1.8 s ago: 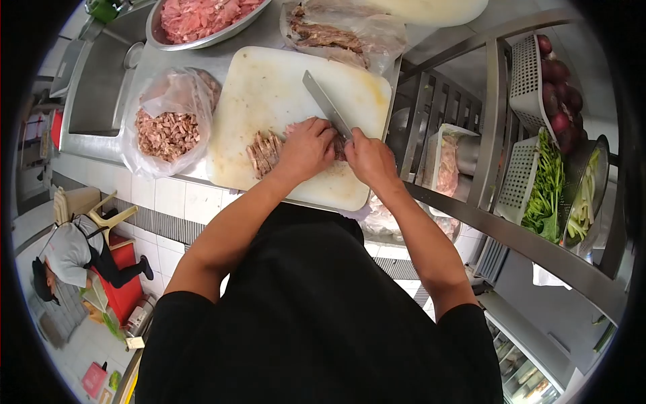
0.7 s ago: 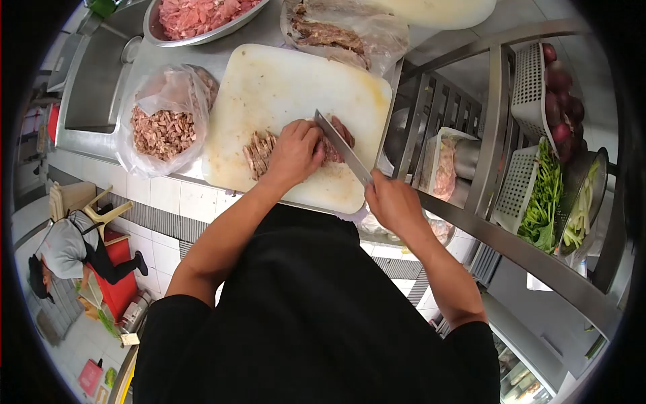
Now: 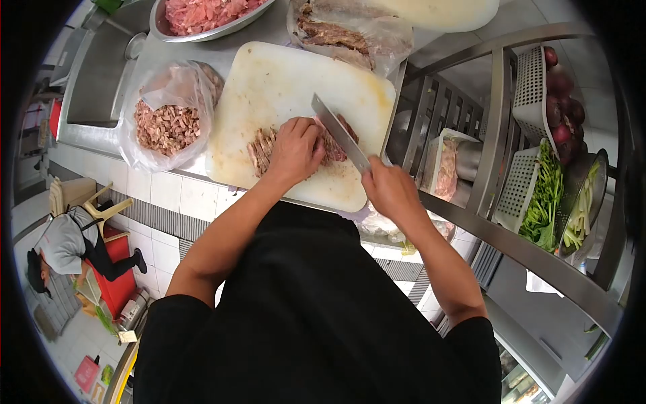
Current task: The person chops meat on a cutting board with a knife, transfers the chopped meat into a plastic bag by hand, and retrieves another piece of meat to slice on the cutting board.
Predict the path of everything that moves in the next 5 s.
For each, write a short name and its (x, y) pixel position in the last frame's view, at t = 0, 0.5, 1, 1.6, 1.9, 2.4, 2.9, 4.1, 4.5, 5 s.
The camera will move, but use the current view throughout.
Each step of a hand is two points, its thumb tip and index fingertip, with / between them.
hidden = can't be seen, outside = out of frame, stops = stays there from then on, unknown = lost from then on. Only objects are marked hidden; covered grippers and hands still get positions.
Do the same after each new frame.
kitchen knife: (344, 139) (310, 107) (334, 144) (339, 152) (306, 119) (337, 154) (314, 123) (299, 124) (313, 131) (295, 128)
left hand: (318, 142)/(318, 130) (322, 141)/(320, 128) (318, 144)/(317, 130) (314, 148)/(313, 135) (316, 146)/(312, 132) (310, 147)/(309, 131) (304, 147)/(303, 134) (303, 144)/(301, 134) (286, 151)/(286, 139) (298, 145)/(297, 134)
right hand: (367, 170)/(374, 166) (332, 136)/(338, 131) (357, 174)/(363, 170) (364, 181)/(369, 178) (328, 148)/(334, 142) (360, 182)/(368, 179) (341, 152)/(347, 149) (323, 150)/(330, 145) (338, 158)/(345, 154) (323, 153)/(329, 150)

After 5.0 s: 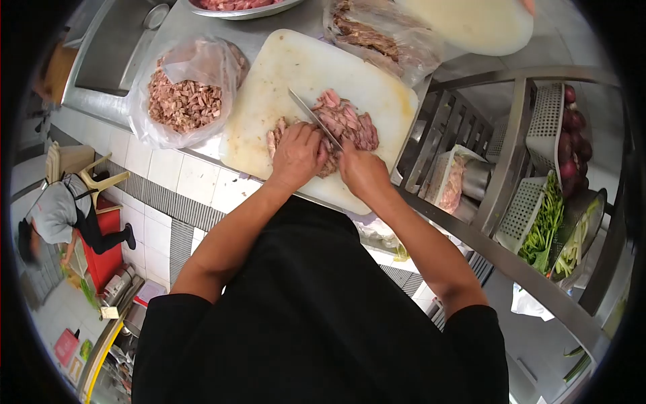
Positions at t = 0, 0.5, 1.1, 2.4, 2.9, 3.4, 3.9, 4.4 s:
kitchen knife: (319, 123) (345, 157) (332, 129) (325, 129) (303, 113) (321, 146) (331, 162) (306, 120)
left hand: (320, 141)/(321, 130) (318, 146)/(317, 135) (304, 146)/(304, 130) (309, 150)/(309, 135) (314, 147)/(312, 135) (309, 149)/(306, 135) (307, 153)/(305, 138) (302, 153)/(299, 137)
right hand: (344, 153)/(350, 151) (366, 186)/(372, 182) (358, 164)/(365, 160) (347, 160)/(356, 158) (326, 141)/(333, 140) (339, 174)/(346, 172) (354, 192)/(362, 187) (329, 152)/(337, 144)

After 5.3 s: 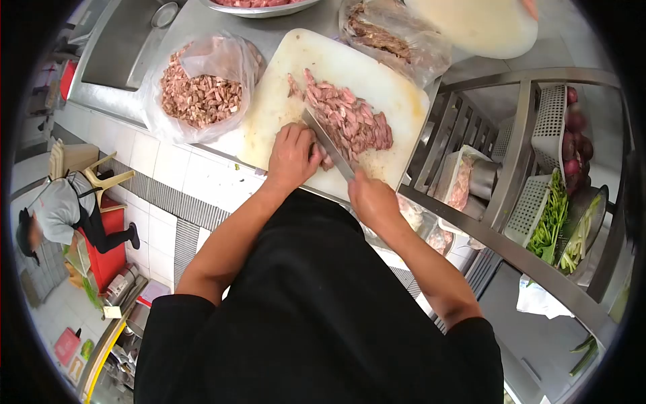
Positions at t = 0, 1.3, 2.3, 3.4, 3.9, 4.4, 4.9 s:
kitchen knife: (332, 150) (330, 156) (293, 114) (280, 122) (269, 127) (410, 152) (374, 121)
pile of cooked meat strips: (340, 121) (339, 122) (333, 120) (336, 122) (336, 120) (337, 125) (319, 123)
left hand: (313, 144)/(314, 132) (303, 146)/(304, 133) (294, 151)/(293, 138) (290, 156)/(288, 150) (287, 157)/(285, 151) (302, 163)/(330, 121) (284, 162)/(311, 113)
right hand: (351, 180)/(358, 173) (354, 187)/(360, 183) (318, 142)/(326, 140) (305, 149)/(315, 144) (293, 150)/(301, 148) (404, 179)/(413, 179) (377, 159)/(383, 157)

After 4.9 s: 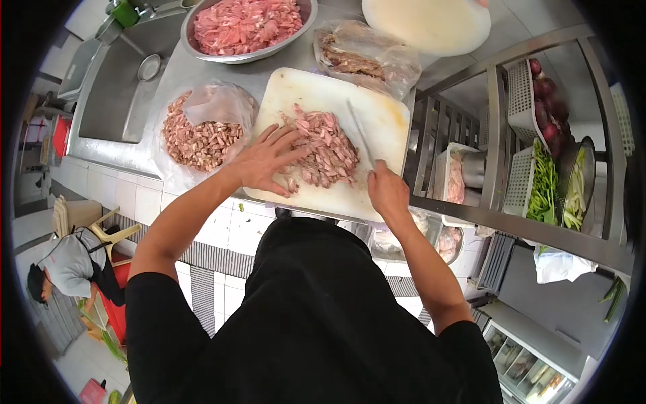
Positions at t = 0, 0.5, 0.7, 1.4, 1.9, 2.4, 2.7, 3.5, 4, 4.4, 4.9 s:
kitchen knife: (363, 139) (369, 141) (390, 148) (394, 146) (394, 145) (395, 142) stops
pile of cooked meat strips: (316, 150) (321, 151) (325, 149) (341, 153) (334, 155) (349, 161) (348, 160) (356, 159) (345, 157) (344, 157) (350, 161)
left hand: (292, 191)/(307, 143) (312, 180)/(342, 140) (322, 177)/(344, 137) (357, 168)/(347, 132) (309, 130)/(295, 105) (353, 169)/(346, 133) (356, 182)/(356, 138) (366, 174)/(374, 130) (368, 163)/(372, 129) (378, 153)/(375, 136) (348, 188)/(346, 145)
right hand: (373, 173)/(378, 171) (377, 171)/(383, 168) (395, 177)/(400, 177) (398, 176)/(402, 174) (399, 177)/(403, 174) (399, 174)/(403, 171) stops

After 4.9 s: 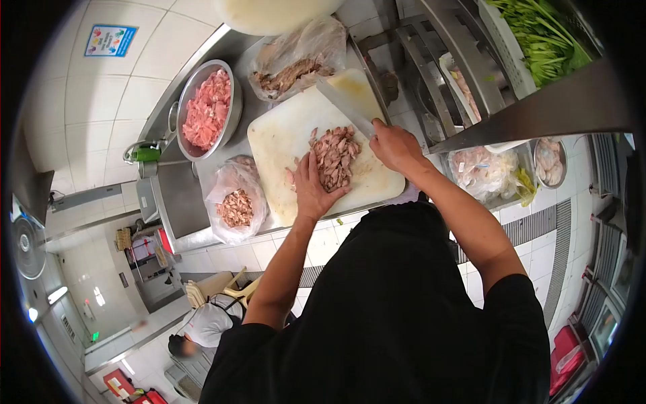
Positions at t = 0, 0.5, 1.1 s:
left hand: (345, 182)/(314, 151) (346, 151)/(309, 124) (306, 175)/(285, 171)

